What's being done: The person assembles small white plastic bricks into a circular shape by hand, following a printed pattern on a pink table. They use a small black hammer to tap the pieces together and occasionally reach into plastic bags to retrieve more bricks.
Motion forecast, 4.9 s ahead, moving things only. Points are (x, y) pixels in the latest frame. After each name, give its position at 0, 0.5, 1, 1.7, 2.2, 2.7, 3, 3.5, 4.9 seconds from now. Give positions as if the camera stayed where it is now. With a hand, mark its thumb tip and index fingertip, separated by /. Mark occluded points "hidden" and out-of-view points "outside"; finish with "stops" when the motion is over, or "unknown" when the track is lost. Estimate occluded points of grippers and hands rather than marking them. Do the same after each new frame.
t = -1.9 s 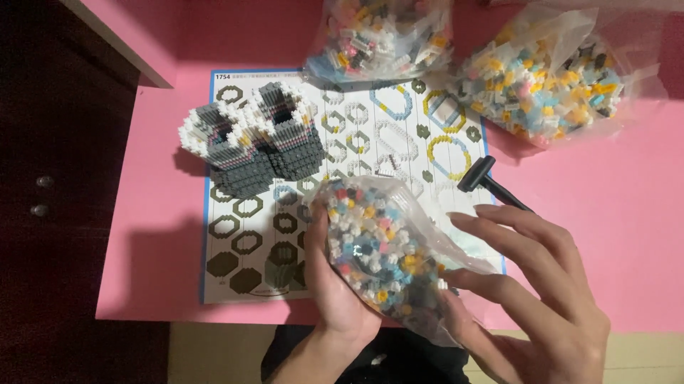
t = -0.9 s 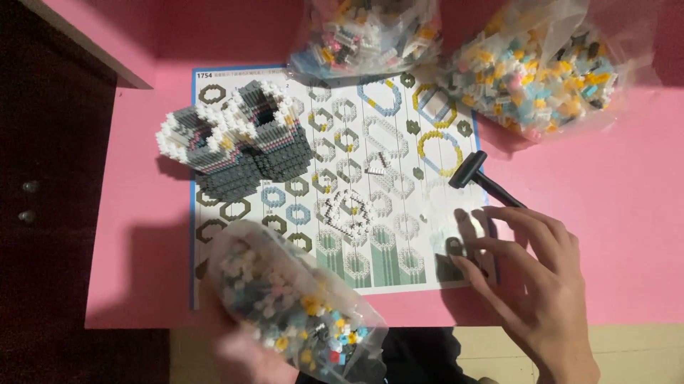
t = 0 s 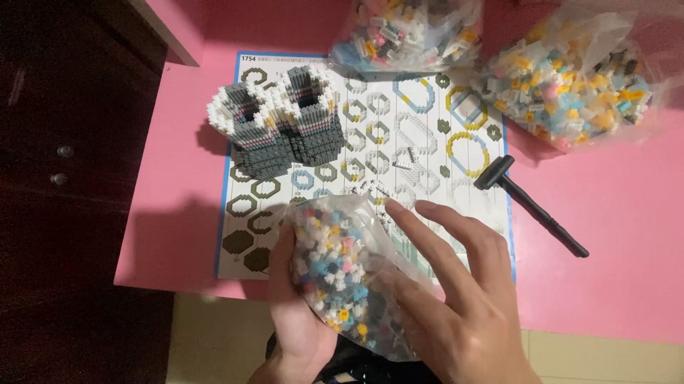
clear bag of small mixed bricks: (347, 272) (351, 279) (346, 281) (350, 278) (346, 278) (342, 278) (347, 279) (353, 289) (327, 285)
left hand: (281, 234)/(329, 211) (283, 233)/(323, 217) (277, 240)/(306, 220) (285, 243)/(327, 226) (283, 244)/(337, 231) (283, 244)/(332, 233) (286, 244)/(327, 237) (280, 246)/(316, 231) (269, 245)/(360, 235)
right hand: (394, 284)/(380, 272) (401, 322)/(401, 300) (485, 255)/(489, 247) (385, 292)/(381, 268) (361, 290)/(361, 267) (355, 287)/(368, 277) (366, 304)/(381, 293) (509, 281)/(520, 272) (372, 328)/(356, 281)

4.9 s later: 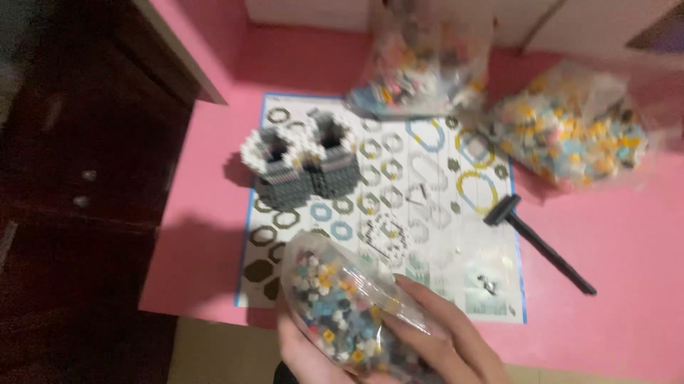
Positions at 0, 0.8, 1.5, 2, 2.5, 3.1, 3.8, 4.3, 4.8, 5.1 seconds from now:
clear bag of small mixed bricks: (353, 315) (301, 21) hidden hidden hidden hidden hidden hidden hidden hidden
small white brick strip assembly: hidden (196, 298) (221, 293) (381, 308) (442, 294) (378, 259) (387, 253) (398, 253) (403, 248) (404, 242)
left hand: (297, 274)/(382, 267) (188, 294)/(205, 301) (226, 293)/(241, 310) (367, 297)/(358, 258) (439, 299)/(446, 281) (383, 273)/(378, 238) (374, 266)/(388, 238) (387, 261)/(402, 239) (380, 251)/(401, 232) (384, 249)/(404, 229)
right hand: (396, 357)/(381, 312) outside unknown

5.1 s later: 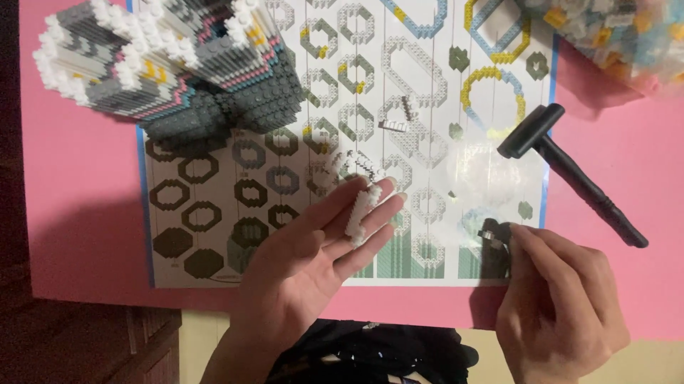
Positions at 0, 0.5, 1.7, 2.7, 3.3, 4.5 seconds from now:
small white brick strip assembly: (361, 214) (338, 226) (338, 276) (340, 281) (342, 285) (348, 294)
tiny white brick: hidden hidden hidden (557, 259) (555, 261) (468, 307)
left hand: (321, 234)/(366, 187) (310, 239)/(343, 210) (339, 255)/(346, 254) (338, 266)/(365, 259) (345, 262)/(360, 263) (361, 277)/(381, 290)
right hand: (525, 227)/(519, 234) (515, 231)/(519, 235) (566, 259)/(551, 263) (542, 256)/(556, 254) (557, 260)/(568, 255) (453, 313)/(476, 311)

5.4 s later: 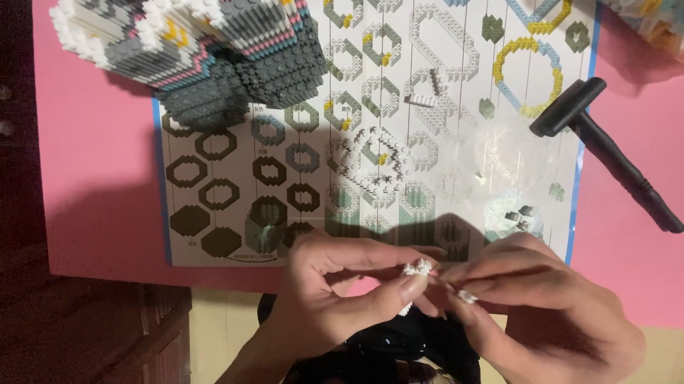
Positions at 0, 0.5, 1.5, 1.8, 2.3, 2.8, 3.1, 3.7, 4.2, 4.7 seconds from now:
small white brick strip assembly: (414, 281) (414, 276) (412, 283) (412, 281) (406, 289) (409, 285) (408, 279) (411, 268) (407, 269) (403, 270)
tiny white brick: (467, 297) (462, 284) (439, 284) (436, 281) (430, 286) (430, 280) (436, 269) (439, 255) (434, 259) (432, 263)
left hand: (422, 283)/(436, 267) (420, 279)/(431, 266) (419, 290)/(430, 277) (420, 284)/(430, 279) (422, 283)/(431, 281) (423, 272)/(437, 276) (416, 268)/(436, 266) (406, 263)/(424, 251) (407, 264)/(428, 262) (402, 268)/(427, 254)
right hand: (449, 305)/(478, 292) (439, 298)/(467, 275) (426, 294)/(444, 269) (423, 297)/(446, 264) (431, 302)/(437, 269) (424, 299)/(426, 276) (432, 290)/(433, 264) (445, 283)/(446, 251) (447, 288)/(440, 261) (450, 293)/(439, 261)

